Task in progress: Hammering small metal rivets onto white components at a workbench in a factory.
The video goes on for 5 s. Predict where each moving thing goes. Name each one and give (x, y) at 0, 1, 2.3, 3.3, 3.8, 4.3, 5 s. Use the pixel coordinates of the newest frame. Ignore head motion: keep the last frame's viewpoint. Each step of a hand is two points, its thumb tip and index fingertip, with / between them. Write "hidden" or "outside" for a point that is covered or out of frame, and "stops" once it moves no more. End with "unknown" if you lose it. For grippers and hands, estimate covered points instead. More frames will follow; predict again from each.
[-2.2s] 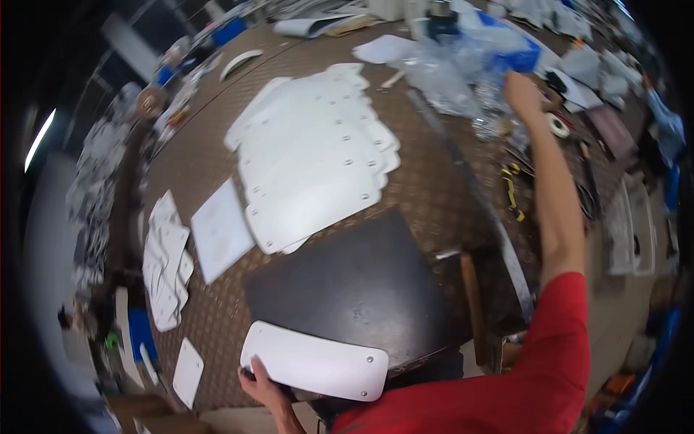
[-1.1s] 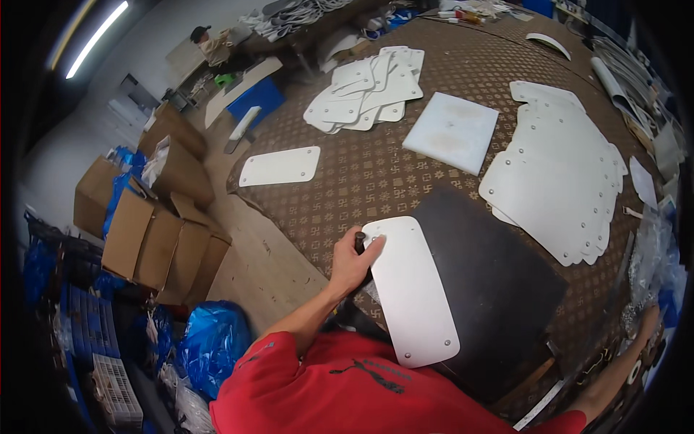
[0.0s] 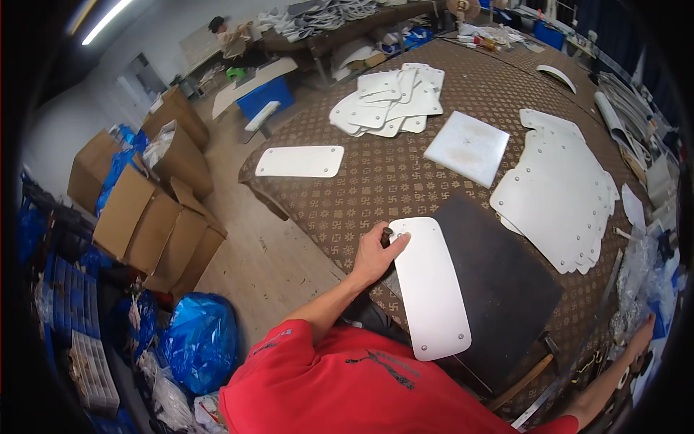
white rounded panel with rivets: (430, 288) (443, 297) (426, 306) (437, 300) (436, 310) (445, 316) (450, 269)
metal rivet setting punch: (387, 237) (411, 239) (394, 254) (408, 255) (409, 267) (398, 285) (475, 245)
small metal rivet: hidden (489, 269) (457, 284) (468, 306) (468, 313) hidden hidden
left hand: (405, 238)/(397, 237) (430, 260)/(434, 250) (414, 283)/(399, 264) (427, 289)/(417, 272) (426, 294)/(416, 278) (417, 306)/(417, 301) (478, 254)/(481, 246)
right hand: (649, 316)/(653, 313) (488, 275)/(492, 269) (454, 290)/(456, 286) (460, 313)/(471, 307) (461, 316)/(483, 314) (482, 321)/(481, 308) (476, 320)/(464, 315)

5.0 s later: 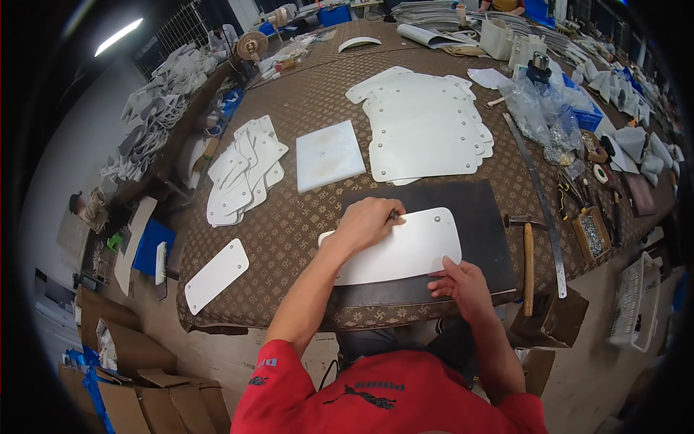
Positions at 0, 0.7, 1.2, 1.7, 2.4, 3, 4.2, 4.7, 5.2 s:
white rounded panel with rivets: (393, 248) (395, 240) (395, 240) (395, 240) (395, 240) (394, 243) (394, 299) (395, 299) (404, 174)
wooden-handled hammer: (528, 260) (527, 253) (527, 244) (531, 249) (537, 255) (522, 260) (522, 260) (522, 260) (538, 262)
metal rivet setting punch: (393, 215) (438, 222) (452, 228) (454, 226) (337, 216) (327, 224) (319, 336) (329, 337) (261, 290)
left hand: (400, 219)/(398, 212) (444, 227)/(444, 218) (454, 240)/(455, 234) (454, 236)/(456, 229) (348, 222)/(339, 212) (343, 238)/(334, 221) (333, 332)/(322, 324) (331, 329)/(338, 321) (280, 277)/(272, 270)
right hand: (447, 261)/(435, 267) (523, 288)/(525, 292) (515, 280)/(511, 284) (614, 341)/(605, 345) (535, 278)/(531, 292) (454, 250)/(453, 244) (464, 314)/(460, 293) (474, 302)/(466, 292) (469, 135)/(468, 131)

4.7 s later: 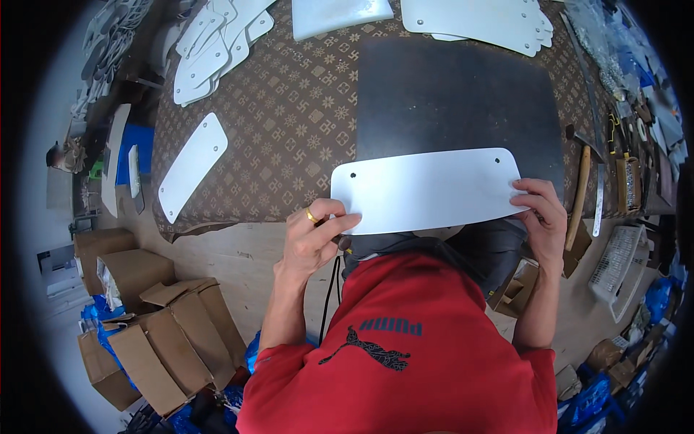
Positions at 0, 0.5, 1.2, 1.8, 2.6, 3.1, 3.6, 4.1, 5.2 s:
white rounded panel with rivets: (426, 191) (449, 31) (476, 13) stops
white rounded panel with rivets: hidden hidden (196, 30) (157, 38) (463, 143) stops
wooden-handled hammer: (582, 182) (582, 187) (582, 191) (577, 187) (603, 196) (518, 149) (505, 118) (662, 154) hidden
metal rivet setting punch: (340, 242) (245, 186) hidden hidden (358, 97) (402, 85) (412, 91) (397, 135) (537, 116)
left hand: (343, 230)/(353, 219) (270, 162)/(259, 153) (202, 40)/(183, 59) (156, 56)/(155, 60) (377, 90)/(375, 86) (410, 98)/(410, 86) (415, 106)/(415, 92) (403, 150)/(406, 137) (539, 128)/(540, 121)
right hand: (520, 214)/(516, 201) (549, 17)/(544, 12) (574, 225)/(578, 225) (570, 208)/(572, 220) (580, 230)/(574, 232) (518, 196)/(518, 199) (504, 185)/(512, 193) (592, 238)/(595, 242) (663, 282)/(651, 279)

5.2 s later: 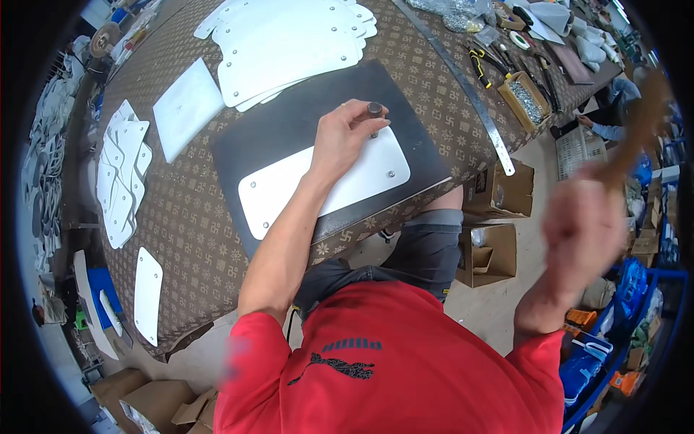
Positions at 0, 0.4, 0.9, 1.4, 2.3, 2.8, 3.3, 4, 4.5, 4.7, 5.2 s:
white rounded panel with rivets: hidden hidden hidden hidden (92, 191) (96, 182) (72, 140) (315, 181) stops
wooden-handled hammer: (638, 132) (462, 143) (475, 145) (488, 148) (465, 92) (467, 91) (458, 89) (457, 89) (380, 122) (586, 79) (347, 124)
metal rivet setting punch: (374, 113) (383, 117) (397, 155) (341, 139) (166, 62) hidden hidden (212, 215) (234, 164) (242, 160) (230, 180)
left hand: (381, 124)/(381, 116) (385, 131)/(386, 122) (400, 169)/(405, 159) (368, 149)/(367, 143) (174, 64)/(163, 63) (122, 183)/(114, 182) (88, 198)/(73, 179) (226, 231)/(223, 216) (246, 173)/(242, 162) (253, 171)/(249, 162) (243, 188)/(241, 179)
right hand: (592, 184)/(573, 190) (471, 187)/(477, 191) (640, 233)/(626, 228) (477, 196)/(481, 212) (453, 115)/(455, 126) (456, 118)/(457, 131) (451, 119)/(453, 130) (446, 116)/(451, 133) (394, 173)/(405, 191) (494, 144)/(466, 147) (366, 193)/(378, 203)

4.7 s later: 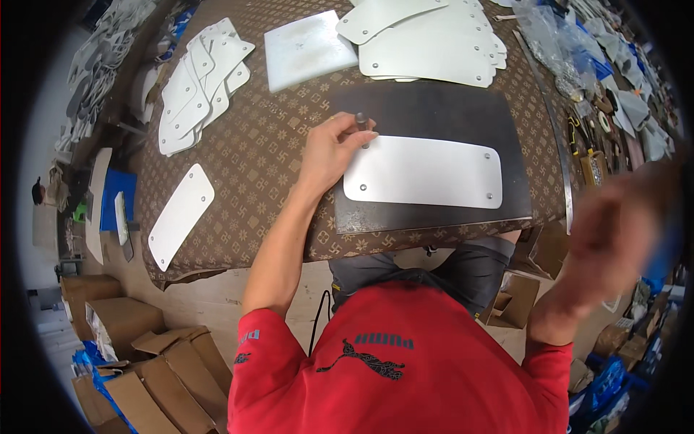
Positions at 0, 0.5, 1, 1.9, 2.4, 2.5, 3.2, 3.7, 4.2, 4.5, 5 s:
white rounded panel with rivets: (423, 171) (423, 171) (423, 171) (423, 171) (423, 171) (423, 171) (423, 171) (418, 176) (430, 41) (414, 47) (416, 26)
wooden-handled hammer: (664, 184) (500, 138) (670, 267) (653, 226) (648, 216) (671, 236) (583, 200) (544, 145) (547, 153) (542, 147) (558, 154)
metal rivet setting punch: (362, 123) (350, 136) (358, 172) (492, 137) (492, 156) (491, 170) (479, 151) (407, 141) (416, 48) (412, 47) (407, 45)
left hand: (370, 138)/(367, 128) (363, 149)/(361, 140) (365, 185)/(363, 175) (493, 149)/(493, 142) (496, 167)/(497, 160) (494, 180)/(495, 173) (491, 171)/(486, 161) (404, 172)/(405, 136) (424, 58)/(418, 34) (417, 82)/(420, 52) (413, 44)/(404, 23)
right hand: (618, 199)/(600, 194) (495, 200)/(496, 212) (565, 287)/(550, 274) (670, 274)/(653, 266) (614, 256)/(602, 266) (636, 264)/(622, 268) (565, 236)/(557, 254) (533, 170)/(529, 184) (533, 174)/(530, 186) (528, 172)/(524, 183) (540, 174)/(538, 187)

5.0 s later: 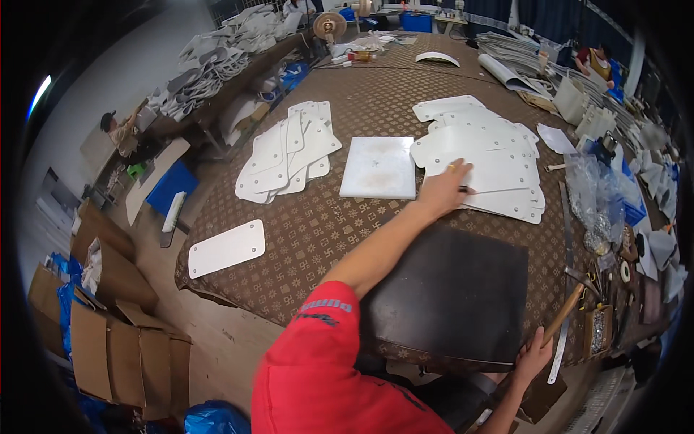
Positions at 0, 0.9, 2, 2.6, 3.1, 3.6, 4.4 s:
white rounded panel with rivets: (264, 179) (253, 160) (433, 308) stops
wooden-handled hammer: (565, 310) (567, 310) (568, 311) (544, 302) (510, 289) (426, 327) hidden
metal rivet setting punch: (464, 189) hidden (366, 241) (397, 259) (382, 276) (385, 295) (502, 294)
left hand: (469, 190)/(468, 168) (251, 180)/(240, 184) (373, 254)/(374, 246) (399, 271)/(402, 260) (386, 286)/(390, 277) (383, 305)/(388, 297) (499, 303)/(503, 296)
right hand: (543, 327)/(537, 338) (547, 325)/(542, 338) (546, 327)/(540, 341) (593, 380)/(590, 377) (483, 346)/(484, 355) (451, 372)/(460, 370) unknown

